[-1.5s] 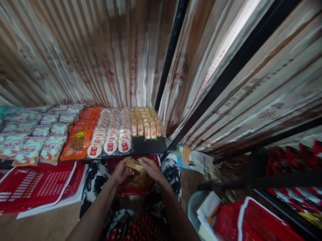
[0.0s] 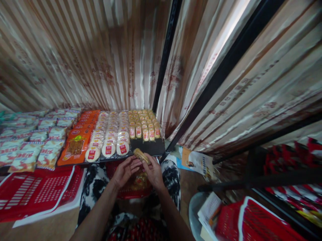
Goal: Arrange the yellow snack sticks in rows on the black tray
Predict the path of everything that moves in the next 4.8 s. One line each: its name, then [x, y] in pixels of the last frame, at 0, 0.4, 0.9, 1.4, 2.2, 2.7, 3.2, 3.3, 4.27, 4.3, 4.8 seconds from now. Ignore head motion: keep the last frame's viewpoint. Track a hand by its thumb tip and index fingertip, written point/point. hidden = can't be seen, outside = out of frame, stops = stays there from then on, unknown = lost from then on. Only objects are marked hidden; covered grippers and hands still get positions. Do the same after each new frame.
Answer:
yellow wrapped snack stick: [141, 157] [137, 158] [137, 158] [137, 160] [139, 163] [141, 167] [140, 165] [140, 165] [139, 159] [139, 159] [142, 150]
left hand: [132, 159]/[137, 157] [132, 159]/[134, 155] [133, 158]/[134, 155] [131, 159]/[135, 157] [134, 162]/[135, 159] [138, 169]/[139, 161] [140, 165]/[137, 158] [140, 164]/[137, 158] [139, 159]/[136, 154] [139, 159]/[137, 154] [140, 156]/[140, 153]
right hand: [144, 161]/[144, 154] [141, 164]/[139, 157] [140, 164]/[138, 157] [142, 166]/[142, 158] [145, 163]/[144, 155] [144, 163]/[144, 156] [143, 162]/[143, 155] [143, 162]/[143, 155] [141, 164]/[141, 158] [141, 163]/[141, 158] [145, 154]/[144, 148]

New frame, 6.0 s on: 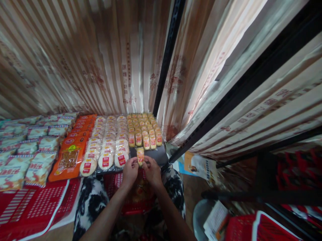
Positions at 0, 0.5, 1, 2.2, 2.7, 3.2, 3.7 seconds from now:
yellow wrapped snack stick: [140, 157] [140, 153] [139, 147] [140, 144] stops
left hand: [138, 164]/[140, 159] [138, 162]/[139, 157] [136, 155]/[136, 149] unknown
right hand: [145, 162]/[142, 158] [144, 160]/[141, 156] [142, 156]/[141, 148] [142, 157]/[141, 149] [143, 157]/[144, 147] [144, 157]/[144, 148] [143, 165]/[139, 158]

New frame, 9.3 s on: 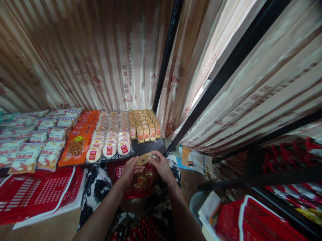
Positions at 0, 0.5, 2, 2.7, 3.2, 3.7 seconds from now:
yellow wrapped snack stick: [145, 159] [144, 159] [141, 156] [142, 153] [141, 150] [140, 148]
left hand: [139, 157]/[140, 160] [138, 154]/[139, 151] [140, 154]/[137, 144] [140, 151]/[138, 146] stops
right hand: [149, 158]/[150, 156] [147, 164]/[147, 161] [144, 161]/[144, 159] [144, 158]/[145, 156] [144, 155]/[144, 153] [145, 154]/[144, 152]

